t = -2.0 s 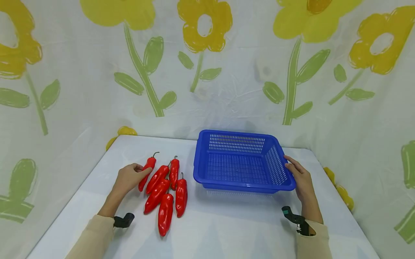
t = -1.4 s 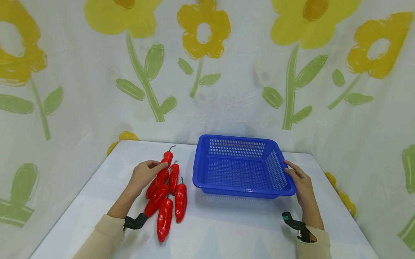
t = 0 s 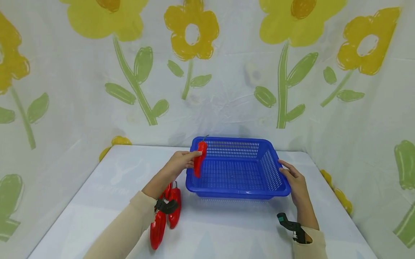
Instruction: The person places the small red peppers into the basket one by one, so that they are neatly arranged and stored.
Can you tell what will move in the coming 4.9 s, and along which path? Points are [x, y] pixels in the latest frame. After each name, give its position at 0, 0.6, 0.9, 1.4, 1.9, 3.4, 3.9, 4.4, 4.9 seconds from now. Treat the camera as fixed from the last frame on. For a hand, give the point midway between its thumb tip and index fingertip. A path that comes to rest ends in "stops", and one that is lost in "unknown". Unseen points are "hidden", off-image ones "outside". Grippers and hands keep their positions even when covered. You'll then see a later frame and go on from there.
small red pepper: [200, 159] [219, 156] [226, 156] [240, 156] [248, 161] [257, 174] [258, 174] stops
left hand: [199, 156] [217, 153] [224, 153] [239, 152] [246, 158] [257, 170] [257, 171] [253, 163] [240, 156]

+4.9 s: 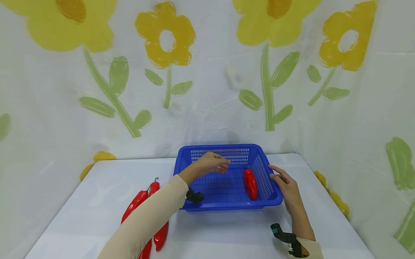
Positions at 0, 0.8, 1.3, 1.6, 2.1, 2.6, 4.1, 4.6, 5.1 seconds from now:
left hand: [228, 164] [202, 162] [187, 167] [175, 169] [157, 178] [143, 181] [130, 196] [133, 203] [131, 202]

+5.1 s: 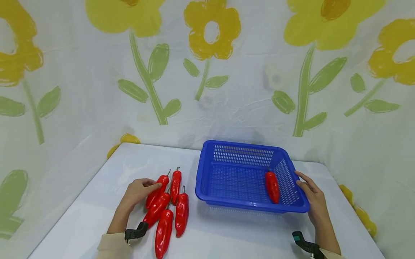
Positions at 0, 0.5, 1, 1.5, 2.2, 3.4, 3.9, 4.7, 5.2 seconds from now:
small red pepper: [157, 191] [154, 182] [164, 178] [178, 174] [204, 167] [235, 165] [240, 166] [246, 172] [251, 174]
left hand: [155, 187] [151, 177] [159, 173] [174, 166] [200, 158] [230, 158] [236, 160] [243, 167] [247, 167]

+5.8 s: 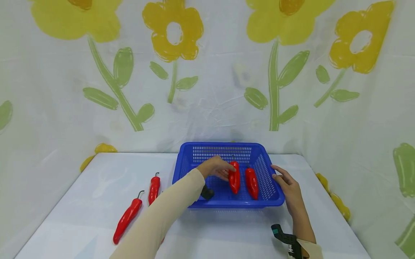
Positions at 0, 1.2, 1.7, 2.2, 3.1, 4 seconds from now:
left hand: [232, 171] [234, 172] [231, 163] [215, 161] [182, 168] [150, 174]

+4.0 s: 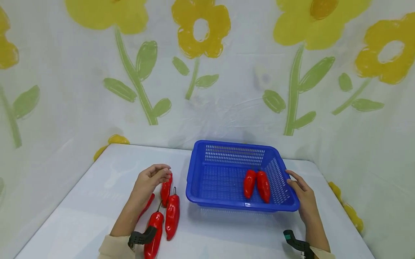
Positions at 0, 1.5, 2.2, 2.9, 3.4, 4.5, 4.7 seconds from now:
small red pepper: [147, 204] [140, 210] [141, 207] [152, 196] [165, 185] [205, 162] [209, 161]
left hand: [166, 169] [142, 196] [142, 202] [153, 188] [163, 176] [201, 153] [206, 153]

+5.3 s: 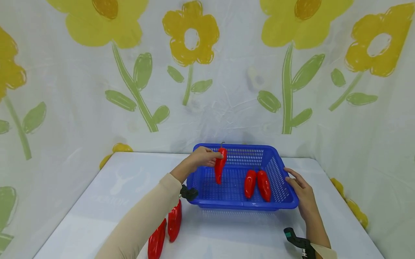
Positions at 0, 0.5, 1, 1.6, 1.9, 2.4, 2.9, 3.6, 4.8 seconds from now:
small red pepper: [220, 165] [227, 174] [233, 179] [237, 182] [240, 182] [245, 183] stops
left hand: [219, 158] [227, 166] [232, 172] [237, 174] [240, 175] [242, 175] [240, 165] [218, 158] [173, 170]

